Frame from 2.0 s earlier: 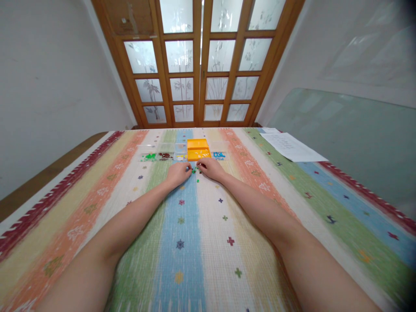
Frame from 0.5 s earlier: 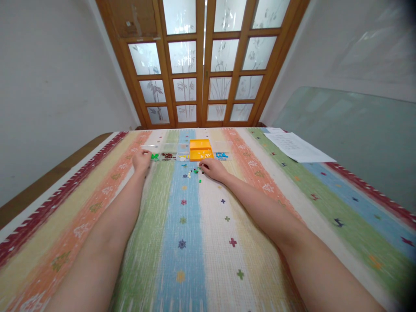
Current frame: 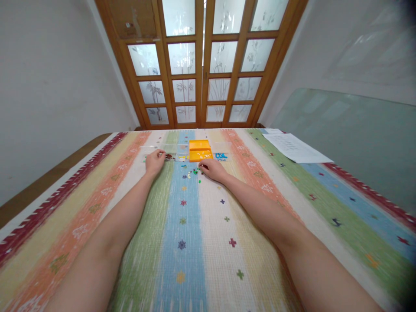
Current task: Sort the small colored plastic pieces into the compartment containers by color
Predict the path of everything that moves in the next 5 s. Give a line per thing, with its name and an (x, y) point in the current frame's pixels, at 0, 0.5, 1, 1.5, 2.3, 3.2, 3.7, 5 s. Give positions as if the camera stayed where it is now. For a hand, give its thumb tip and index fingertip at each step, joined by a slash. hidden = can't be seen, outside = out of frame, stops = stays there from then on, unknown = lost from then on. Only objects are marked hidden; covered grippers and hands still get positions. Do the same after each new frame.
small green plastic piece: hidden (191, 169) (191, 168) (174, 154) (159, 152) hidden hidden hidden
left hand: (164, 155)/(165, 154) (191, 171)/(191, 171) (191, 171)/(192, 171) (173, 157)/(174, 157) (161, 153)/(161, 152) (185, 168)/(189, 167) (183, 168)/(184, 168) (191, 167)/(193, 167)

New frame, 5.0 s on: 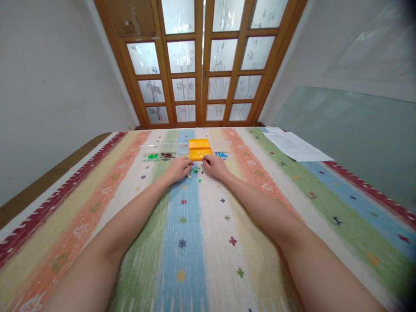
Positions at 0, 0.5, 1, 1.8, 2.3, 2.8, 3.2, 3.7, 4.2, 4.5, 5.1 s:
small brown plastic piece: (202, 172) (200, 172) (199, 172) (177, 155) (169, 152) hidden hidden hidden hidden hidden hidden
small brown plastic piece: hidden hidden hidden hidden hidden (197, 171) (196, 171) (197, 172) (194, 165) (181, 156) (170, 153)
left hand: (191, 166)/(194, 166) (199, 174)/(202, 174) (198, 175)/(200, 175) (176, 157)/(178, 156) (169, 154)/(170, 151) (175, 157)/(179, 155) (196, 173)/(197, 173) (198, 176)/(198, 176) (195, 170)/(196, 170) (181, 159)/(182, 159) (168, 156)/(171, 151)

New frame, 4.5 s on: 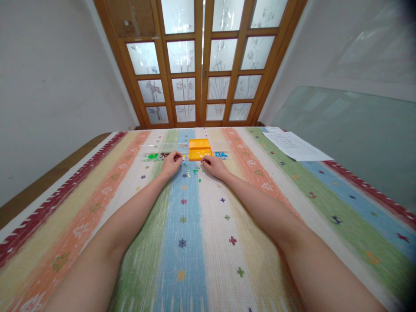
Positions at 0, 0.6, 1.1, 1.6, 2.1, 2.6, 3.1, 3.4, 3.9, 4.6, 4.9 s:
small brown plastic piece: (181, 156) (170, 153) hidden hidden hidden hidden hidden hidden hidden hidden hidden
small blue plastic piece: hidden hidden hidden hidden hidden (188, 166) (187, 166) (189, 165) (214, 147) hidden hidden
left hand: (181, 159)/(182, 158) (168, 156)/(171, 150) unknown
right hand: (203, 162)/(201, 164) (203, 163)/(201, 164) (204, 163)/(201, 164) (194, 172)/(189, 169) (192, 174)/(187, 170) (190, 169)/(185, 169) (188, 168)/(185, 168) (189, 169)/(186, 168) (216, 148)/(212, 148) (210, 152)/(207, 153) (200, 160)/(197, 161)

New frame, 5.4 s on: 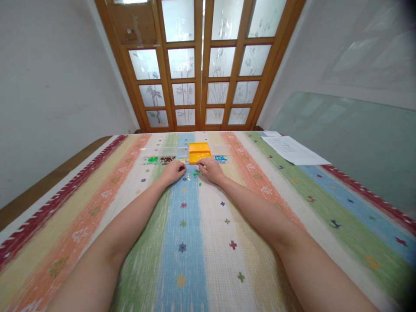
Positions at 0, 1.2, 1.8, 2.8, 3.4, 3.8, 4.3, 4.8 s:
small green plastic piece: (200, 184) (200, 184) (200, 184) (200, 184) (200, 184) (199, 183) (198, 178) (157, 154)
small blue plastic piece: hidden (196, 165) (219, 154) hidden hidden hidden hidden hidden
small blue plastic piece: hidden hidden hidden (191, 177) (217, 153) hidden hidden hidden
left hand: (184, 171)/(185, 171) (191, 166)/(191, 168) (186, 173)/(188, 173) (187, 168)/(188, 170) (188, 171)/(190, 172) (200, 185)/(203, 183) (198, 179)/(200, 178) (159, 155)/(159, 153)
right hand: (199, 165)/(197, 167) (197, 166)/(196, 167) (219, 152)/(218, 156) (192, 180)/(192, 180) (218, 154)/(216, 156) (214, 156)/(212, 156) (208, 160)/(207, 161) (203, 164)/(202, 165)

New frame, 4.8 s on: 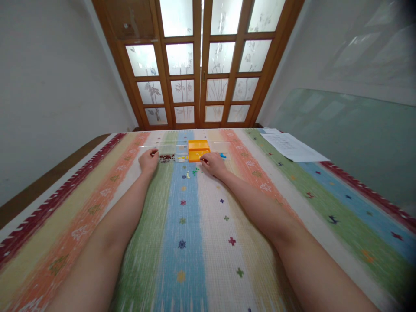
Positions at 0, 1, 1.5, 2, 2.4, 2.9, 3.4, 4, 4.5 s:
small green plastic piece: hidden hidden hidden hidden hidden (193, 171) (191, 167) (154, 151) (149, 152)
left hand: (158, 153)/(158, 151) (160, 158)/(161, 156) (160, 159)/(162, 156) (160, 159)/(162, 156) (182, 164)/(185, 163) (193, 173)/(195, 172) (191, 168)/(192, 170) (155, 151)/(156, 151) (150, 153)/(150, 153)
right hand: (202, 161)/(201, 162) (192, 171)/(191, 171) (191, 170)/(191, 171) (209, 154)/(208, 153) (206, 156)/(205, 155) (205, 157)/(204, 157) (203, 159)/(201, 159) (189, 175)/(187, 175) (189, 175)/(188, 176)

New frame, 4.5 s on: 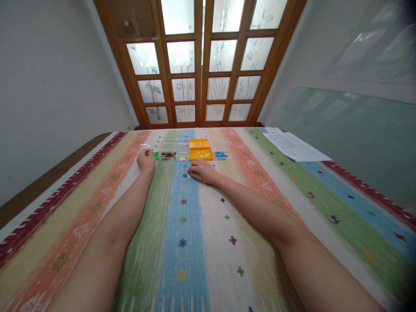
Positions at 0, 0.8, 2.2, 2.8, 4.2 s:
small pale plastic piece: (189, 172) (202, 154) hidden hidden hidden
small green plastic piece: hidden hidden (193, 170) (187, 166) (151, 154)
left hand: (150, 151)/(151, 151) (160, 151)/(162, 151) (192, 170)/(195, 171) (187, 169)/(188, 169) (148, 152)/(146, 150)
right hand: (190, 174)/(188, 175) (203, 157)/(202, 158) (210, 153)/(209, 154) (197, 164)/(198, 167) (196, 168)/(194, 169)

